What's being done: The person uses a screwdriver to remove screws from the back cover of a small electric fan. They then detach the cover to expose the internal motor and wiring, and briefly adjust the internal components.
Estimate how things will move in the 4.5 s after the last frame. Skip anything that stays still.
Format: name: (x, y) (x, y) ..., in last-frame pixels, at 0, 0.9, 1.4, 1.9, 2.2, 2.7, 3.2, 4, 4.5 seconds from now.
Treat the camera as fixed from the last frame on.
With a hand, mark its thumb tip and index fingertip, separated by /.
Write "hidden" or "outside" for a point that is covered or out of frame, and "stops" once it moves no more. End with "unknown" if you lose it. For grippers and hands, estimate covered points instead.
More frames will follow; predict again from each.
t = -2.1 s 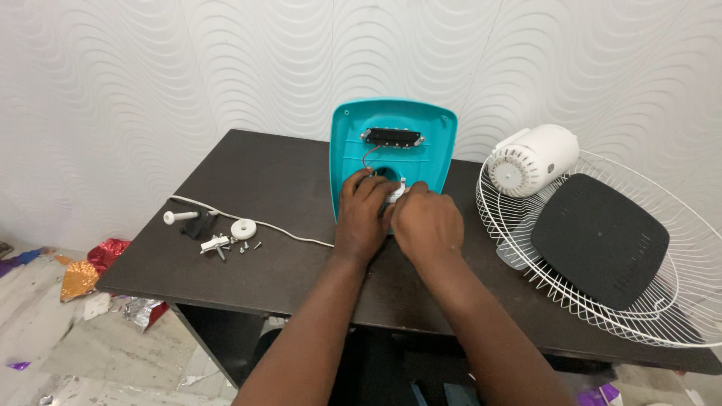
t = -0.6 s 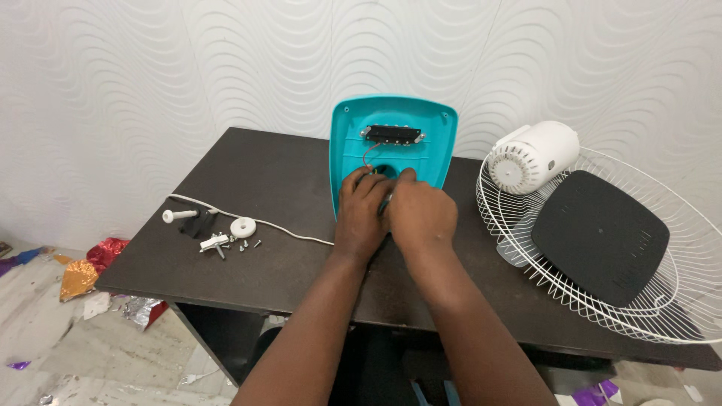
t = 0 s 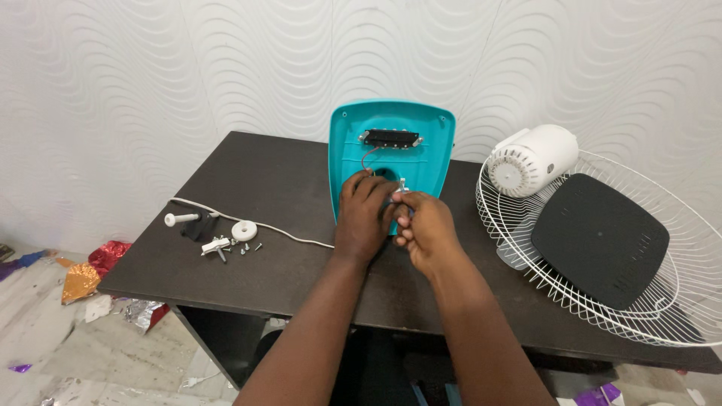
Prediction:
right hand: (407, 195)/(396, 200) (406, 190)/(402, 188) (400, 201)/(408, 199) (407, 194)/(402, 196) (410, 192)/(404, 196) (406, 190)/(403, 199) (399, 188)/(406, 201) (401, 194)/(412, 194) (414, 188)/(413, 201)

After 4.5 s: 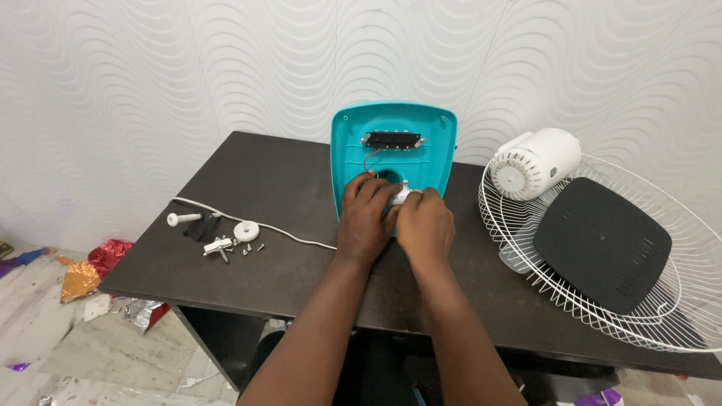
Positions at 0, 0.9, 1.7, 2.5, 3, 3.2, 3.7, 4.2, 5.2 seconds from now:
left hand: (399, 211)/(399, 187) (401, 205)/(400, 187) (402, 198)/(396, 188) (406, 183)/(399, 184) stops
right hand: (417, 191)/(416, 203) (422, 200)/(422, 209) (408, 201)/(429, 210) stops

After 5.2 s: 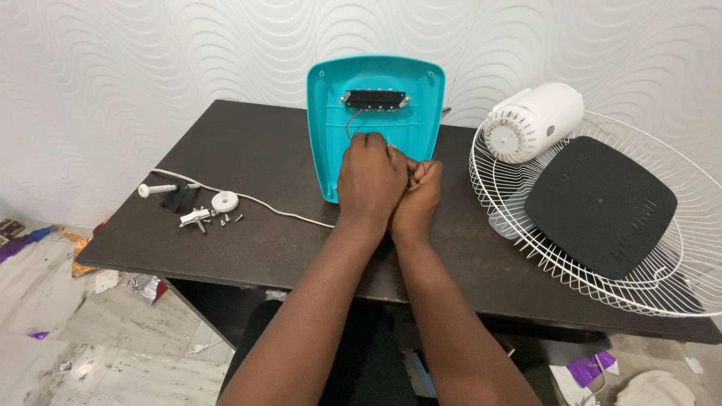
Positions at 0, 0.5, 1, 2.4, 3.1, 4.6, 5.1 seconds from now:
small screwdriver: hidden (419, 163) (411, 165) hidden hidden hidden (363, 147)
left hand: (392, 147)/(381, 151) (343, 183)/(332, 184) (305, 183)/(296, 180) (204, 229)/(199, 221) (206, 231)/(203, 222) (314, 141)/(303, 119) (342, 127)/(313, 91)
right hand: (410, 163)/(414, 175) (387, 170)/(405, 169) (385, 167)/(399, 179) (257, 202)/(284, 224) (262, 195)/(288, 224) (358, 168)/(350, 177) (362, 153)/(358, 162)

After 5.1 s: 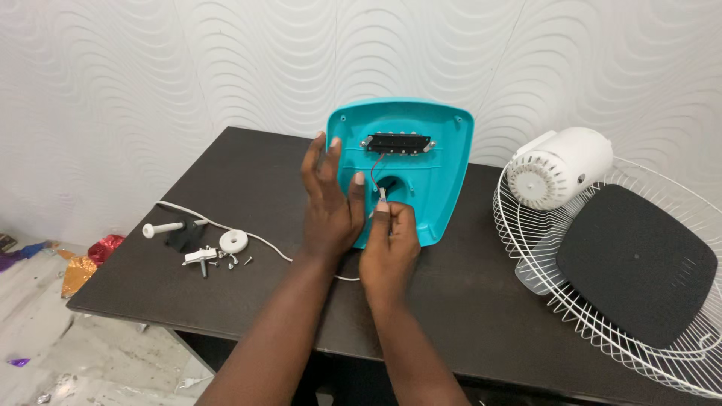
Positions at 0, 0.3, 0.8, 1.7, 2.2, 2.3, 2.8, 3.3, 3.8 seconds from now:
small screwdriver: (382, 196) (402, 192) (436, 152) (435, 151) (442, 149) (441, 149) (436, 150) stops
left hand: (362, 177)/(333, 140) (353, 175)/(324, 143) (361, 178)/(345, 161) (364, 180)/(345, 164) (368, 182)/(350, 164) (369, 182)/(350, 164) (363, 180)/(344, 166) stops
right hand: (382, 203)/(377, 211) (400, 205)/(392, 206) (438, 159)/(428, 163) (439, 160)/(430, 163) (446, 149)/(450, 151) (455, 159)/(457, 157) (442, 151)/(441, 158) (443, 153)/(433, 155) (446, 154)/(434, 153)

